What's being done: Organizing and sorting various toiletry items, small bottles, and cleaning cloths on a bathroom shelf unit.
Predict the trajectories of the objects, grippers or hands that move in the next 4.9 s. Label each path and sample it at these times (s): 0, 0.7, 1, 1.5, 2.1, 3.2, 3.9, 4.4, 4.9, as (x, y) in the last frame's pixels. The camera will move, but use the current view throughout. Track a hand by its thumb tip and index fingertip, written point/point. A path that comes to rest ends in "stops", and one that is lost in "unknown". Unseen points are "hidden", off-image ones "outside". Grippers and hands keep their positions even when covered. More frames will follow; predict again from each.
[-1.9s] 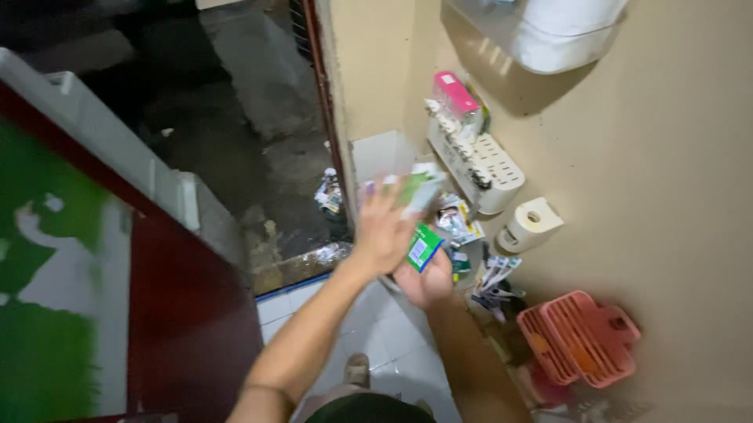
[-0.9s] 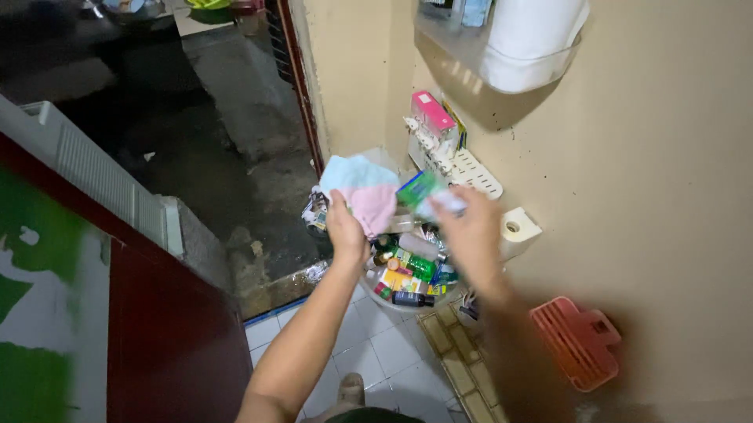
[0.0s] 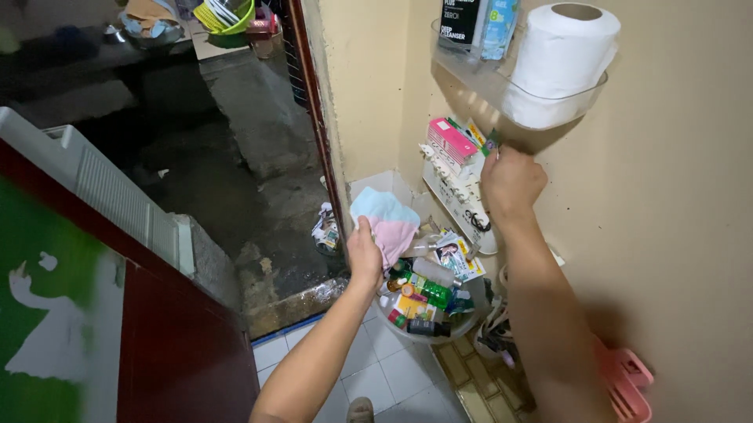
pink, blue and green cloth: (385, 223) (425, 205) (431, 195) (425, 190) (426, 193) (391, 283) (401, 252) (435, 289) (405, 259)
green and blue sachet: (489, 146) (476, 139) (472, 132) (453, 118) (471, 145) stops
white shampoo sachet with portrait: (453, 255) (453, 255) (453, 255) (453, 255) (453, 255) (450, 255) (426, 280) (417, 248) (434, 286)
left hand: (358, 218)/(376, 214) (446, 167)/(446, 152) (445, 173)/(459, 144) (440, 167)/(453, 140) (440, 163)/(437, 142) (375, 273)/(386, 274) (429, 291)/(432, 259) (445, 307)/(449, 268) (454, 285)/(455, 249)
right hand: (493, 151)/(500, 160) (482, 156)/(493, 158) (476, 151)/(482, 149) (466, 147)/(466, 142) (502, 148)/(497, 137) (448, 269)/(455, 271) (486, 261)/(416, 243) (479, 258)/(414, 243) (476, 265)/(419, 247)

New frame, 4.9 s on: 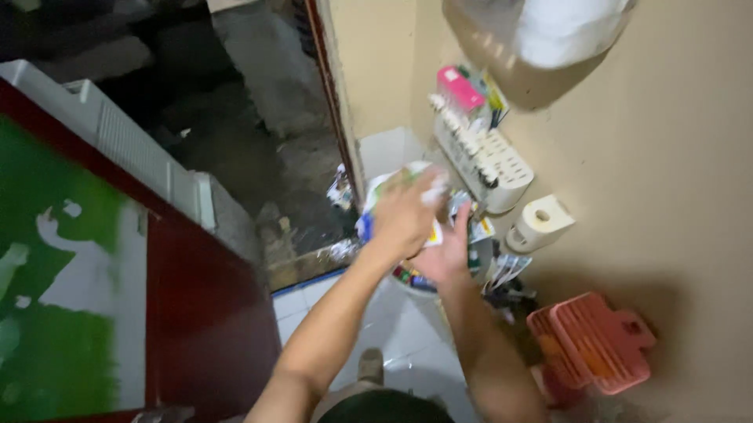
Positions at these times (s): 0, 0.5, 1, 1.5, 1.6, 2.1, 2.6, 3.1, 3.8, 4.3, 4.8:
pink, blue and green cloth: (400, 200) (438, 221) (414, 195) (455, 207) (446, 214) (427, 195) (408, 203) (421, 220) (387, 180) (395, 182) (399, 185)
white shampoo sachet with portrait: (433, 233) (421, 189) (430, 206) (427, 180) (426, 175) (431, 201) (437, 239) (465, 167) (497, 84) (475, 61) (474, 64)
left hand: (449, 226)/(452, 190) (450, 237)/(459, 201) (407, 222)/(411, 190) (452, 247)/(461, 207) (431, 250)/(462, 220) (438, 235)/(460, 198) (419, 245)/(437, 223) (433, 247)/(427, 192) (351, 169)/(377, 159) (359, 166)/(387, 159) (365, 168)/(393, 164)
right hand: (472, 206)/(415, 189) (471, 217)/(462, 183) (411, 216)/(421, 189) (471, 221)/(445, 197) (486, 237)/(479, 210) (435, 229)/(420, 198) (456, 254)/(466, 224) (436, 221)/(406, 207) (507, 93)/(506, 91) (486, 86)/(482, 68) (469, 57)/(473, 61)

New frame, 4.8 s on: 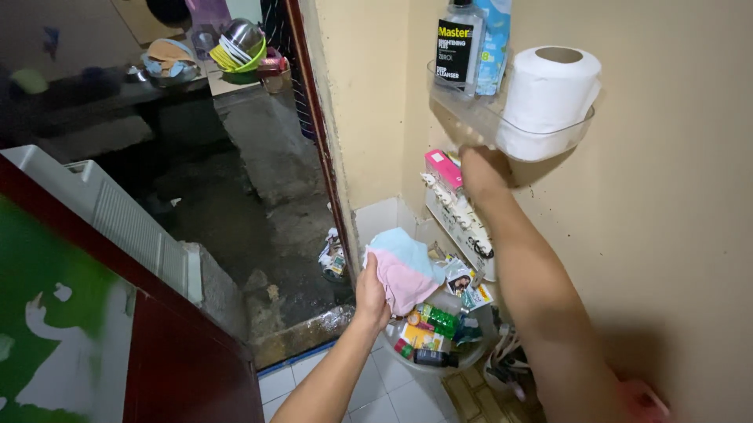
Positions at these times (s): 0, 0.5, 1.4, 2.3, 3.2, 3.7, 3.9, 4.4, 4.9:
pink, blue and green cloth: (404, 268) (400, 289) (397, 299) (405, 270) (418, 280) (457, 315) (431, 277) (424, 310) (459, 306)
white shampoo sachet with portrait: (465, 283) (465, 283) (460, 279) (417, 321) (449, 319) (443, 281) (463, 317) (457, 307) (451, 318)
left hand: (370, 252)/(397, 248) (375, 269)/(395, 266) (379, 294)/(390, 288) (425, 309)/(432, 272) (442, 323)/(448, 282) (460, 348)/(468, 295) (453, 325)/(458, 290) (442, 334)/(444, 296) (454, 347)/(461, 312)
right hand: (463, 155)/(467, 157) (436, 293)/(436, 289) (470, 288)/(472, 286) (473, 290)/(406, 278) (517, 305)/(435, 274) (525, 303)/(470, 271) (512, 302)/(442, 271) (494, 294)/(452, 273) (459, 311)/(458, 287)

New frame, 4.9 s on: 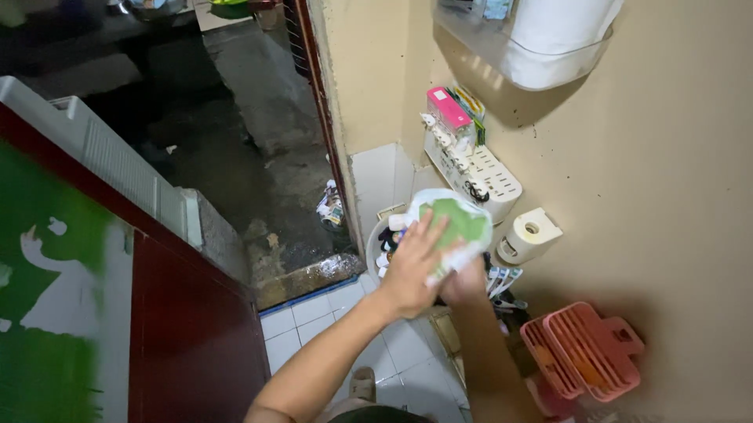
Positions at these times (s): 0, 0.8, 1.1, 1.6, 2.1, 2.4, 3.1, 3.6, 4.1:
pink, blue and green cloth: (451, 229) (422, 211) (428, 226) (451, 233) (451, 222) (382, 184) (382, 187) (386, 201) (364, 217)
white shampoo sachet with portrait: (442, 237) (432, 255) (431, 257) (437, 195) (444, 203) (448, 208) (459, 77) (453, 74) (462, 89)
left hand: (445, 267)/(452, 234) (430, 252)/(444, 222) (429, 254)/(440, 231) (442, 258)/(450, 226) (433, 242)/(434, 203) (358, 186)/(378, 178) (363, 184)/(379, 178) (368, 195)/(381, 190) (341, 211)/(358, 205)
right hand: (452, 242)/(452, 220) (477, 222)/(429, 210) (457, 226)/(426, 210) (471, 226)/(443, 209) (457, 232)/(432, 208) (444, 203)/(444, 192) (472, 81)/(475, 87) (459, 89)/(455, 79) (452, 237)/(456, 221)

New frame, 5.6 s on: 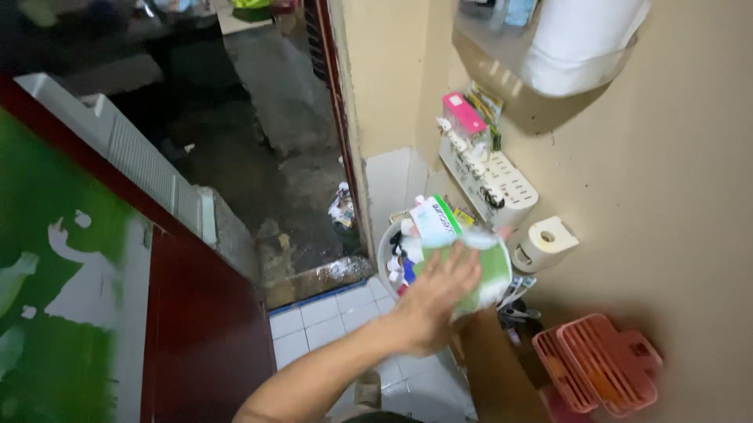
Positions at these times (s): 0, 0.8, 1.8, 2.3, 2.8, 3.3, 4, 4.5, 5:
pink, blue and green cloth: (464, 273) (435, 241) (354, 197) (431, 224) (452, 257) (423, 197) (421, 141) (396, 56) (413, 19)
white and green spouted pouch: (434, 222) (414, 215) (426, 235) (404, 202) (411, 212) (433, 224) (436, 138) outside outside
left hand: (449, 268)/(460, 237) (430, 244)/(432, 205) (340, 224)/(354, 203) (427, 259)/(438, 226) (431, 281)/(441, 243) (419, 235)/(417, 196) (411, 148)/(426, 125) (358, 31)/(381, 19) outside
right hand: (481, 223)/(426, 204) (488, 231)/(436, 201) (427, 238)/(428, 212) (484, 231)/(436, 217) (493, 213)/(423, 195) (463, 224)/(435, 190) (443, 163)/(437, 132) outside outside

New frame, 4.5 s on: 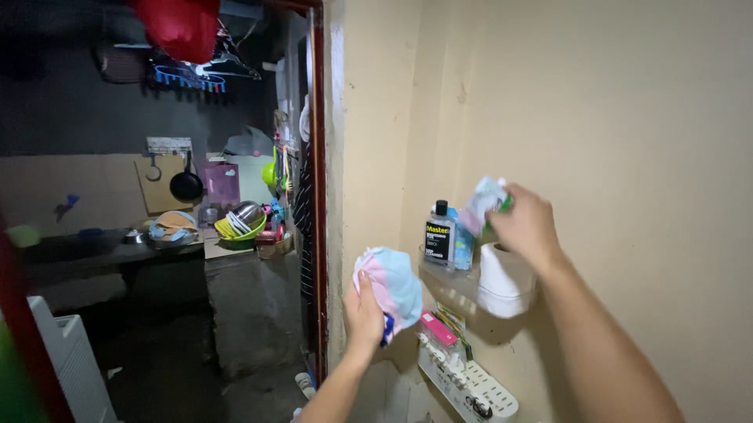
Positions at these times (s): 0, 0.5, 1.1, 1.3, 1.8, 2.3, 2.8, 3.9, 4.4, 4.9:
pink, blue and green cloth: (391, 288) (400, 263) (410, 265) (408, 265) (416, 280) (386, 360) outside outside outside outside
white and green spouted pouch: (485, 203) (488, 208) (464, 231) (464, 236) (464, 235) (465, 251) hidden hidden hidden hidden
left hand: (364, 273)/(379, 264) (380, 240)/(387, 234) (387, 241)/(396, 239) (387, 242)/(394, 238) (392, 255)/(404, 254) (352, 337)/(370, 331) outside outside outside outside
right hand: (491, 212)/(499, 200) (503, 205)/(502, 200) (470, 220)/(475, 213) (469, 224)/(470, 219) (478, 215)/(476, 208) (438, 353)/(437, 337) outside outside outside outside

